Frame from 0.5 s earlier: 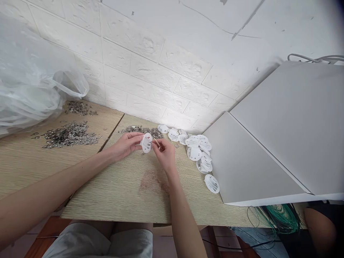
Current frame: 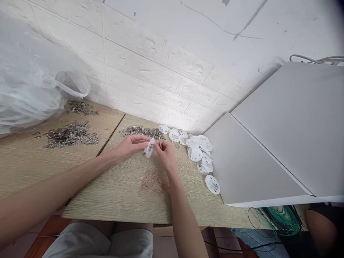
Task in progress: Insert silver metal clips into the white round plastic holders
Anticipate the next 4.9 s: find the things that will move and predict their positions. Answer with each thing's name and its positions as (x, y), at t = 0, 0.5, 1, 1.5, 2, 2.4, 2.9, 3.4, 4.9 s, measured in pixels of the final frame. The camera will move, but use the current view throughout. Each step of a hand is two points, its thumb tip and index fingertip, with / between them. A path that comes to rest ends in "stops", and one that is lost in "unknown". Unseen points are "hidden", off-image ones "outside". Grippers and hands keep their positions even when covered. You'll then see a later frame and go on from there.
white round plastic holder: (150, 148) (151, 148) (149, 146) (141, 139) (142, 140) (143, 140) (145, 142) stops
left hand: (150, 144)/(153, 141) (151, 145)/(152, 143) (150, 143)/(151, 141) (142, 132)/(144, 133) (143, 132)/(144, 135) (143, 132)/(145, 135) (145, 135)/(148, 137) stops
right hand: (154, 143)/(157, 150) (154, 143)/(156, 148) (155, 141)/(153, 147) (147, 152)/(144, 152) (152, 145)/(149, 145) stops

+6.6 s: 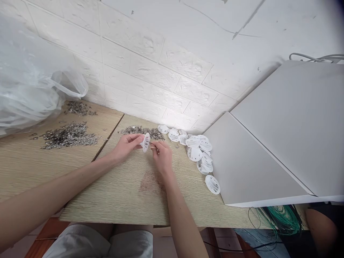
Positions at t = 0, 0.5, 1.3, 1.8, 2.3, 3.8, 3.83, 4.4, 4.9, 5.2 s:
right hand: (153, 145)/(148, 145) (153, 145)/(148, 144) (154, 145)/(148, 145) (155, 145)/(149, 145) (153, 144)/(149, 145) (151, 145)/(151, 147) (151, 145)/(151, 147) (152, 147)/(152, 150) stops

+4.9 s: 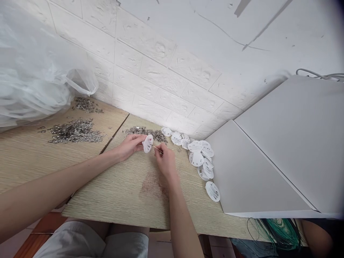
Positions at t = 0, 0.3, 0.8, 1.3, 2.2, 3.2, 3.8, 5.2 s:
white round plastic holder: (148, 143) (148, 144) (149, 147) (149, 147) (150, 146) (150, 146) (151, 148) (155, 152)
left hand: (149, 136)/(151, 140) (149, 137)/(152, 140) (150, 141)/(153, 143) (150, 141)/(153, 142) (150, 143)/(154, 140) (150, 142)/(152, 140) (150, 145)/(155, 137) (153, 159)/(155, 147)
right hand: (156, 150)/(156, 152) (157, 150)/(155, 153) (157, 152)/(154, 154) (156, 151)/(157, 154) (157, 148)/(157, 150) (159, 148)/(156, 150) (157, 149)/(153, 149) (157, 145)/(156, 145)

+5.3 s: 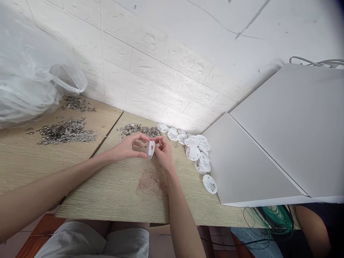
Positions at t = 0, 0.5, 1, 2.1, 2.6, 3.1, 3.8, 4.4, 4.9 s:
white round plastic holder: (151, 149) (144, 152) (143, 150) (123, 171) (119, 177) (118, 176) (138, 154) (179, 175) (200, 191)
thin stick tool: (158, 144) (157, 145) (157, 145) (160, 145) (158, 145) (155, 147) (151, 149) (190, 165) (211, 176)
left hand: (148, 154)/(150, 143) (148, 145)/(145, 146) (145, 137)/(148, 141) (127, 166)/(127, 168) (122, 169)/(124, 172) (122, 168)/(126, 169) (144, 150)/(138, 150) (144, 143)/(139, 147) (143, 146)/(139, 148)
right hand: (153, 142)/(151, 141) (148, 144)/(149, 143) (149, 143)/(147, 141) (153, 140)/(150, 140) (151, 141)/(148, 142) (147, 143)/(144, 144) (142, 148)/(141, 146) (182, 165)/(180, 167) (207, 175)/(209, 174)

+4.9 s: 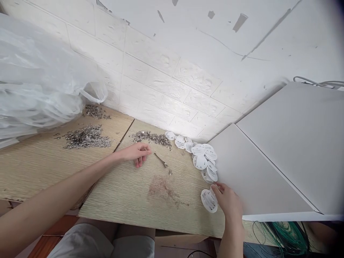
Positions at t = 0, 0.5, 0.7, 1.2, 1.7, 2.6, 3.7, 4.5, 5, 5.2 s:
white round plastic holder: hidden (215, 189) (202, 182) (152, 152) (151, 152) (153, 151) (155, 150) (156, 156) (154, 150) (153, 151)
thin stick tool: (218, 186) (216, 186) (216, 184) (150, 162) (172, 149) (169, 150) (165, 151) stops
left hand: (154, 153)/(150, 155) (155, 153)/(150, 155) (155, 154)/(150, 155) (154, 142)/(155, 156) (155, 150)/(155, 151) (153, 157)/(154, 154) (153, 146)/(155, 148) (157, 155)/(158, 151) (152, 146)/(154, 147) (152, 147)/(154, 150)
right hand: (215, 184)/(216, 183) (211, 186)/(214, 183) (219, 186)/(215, 182) (154, 159)/(150, 160) (172, 149)/(170, 148) (162, 147)/(161, 145) (158, 150)/(159, 152) (159, 148)/(158, 150) (157, 149)/(158, 152) (154, 151)/(156, 154)

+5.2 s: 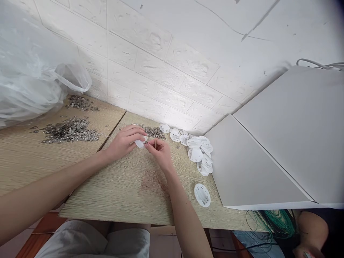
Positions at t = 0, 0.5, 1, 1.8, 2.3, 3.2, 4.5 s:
white round plastic holder: (140, 143) (140, 144) (140, 144) (145, 146) (144, 147) stops
left hand: (143, 140)/(145, 143) (144, 142)/(145, 145) (143, 142)/(146, 146) (146, 144)/(149, 137) (148, 146)/(150, 142) (149, 147)/(151, 145) (150, 142)/(149, 146)
right hand: (145, 144)/(147, 148) (144, 146)/(150, 151) (144, 147)/(151, 153) (154, 139)/(155, 142) (152, 142)/(148, 142) (151, 144)/(150, 147) (149, 142)/(148, 143)

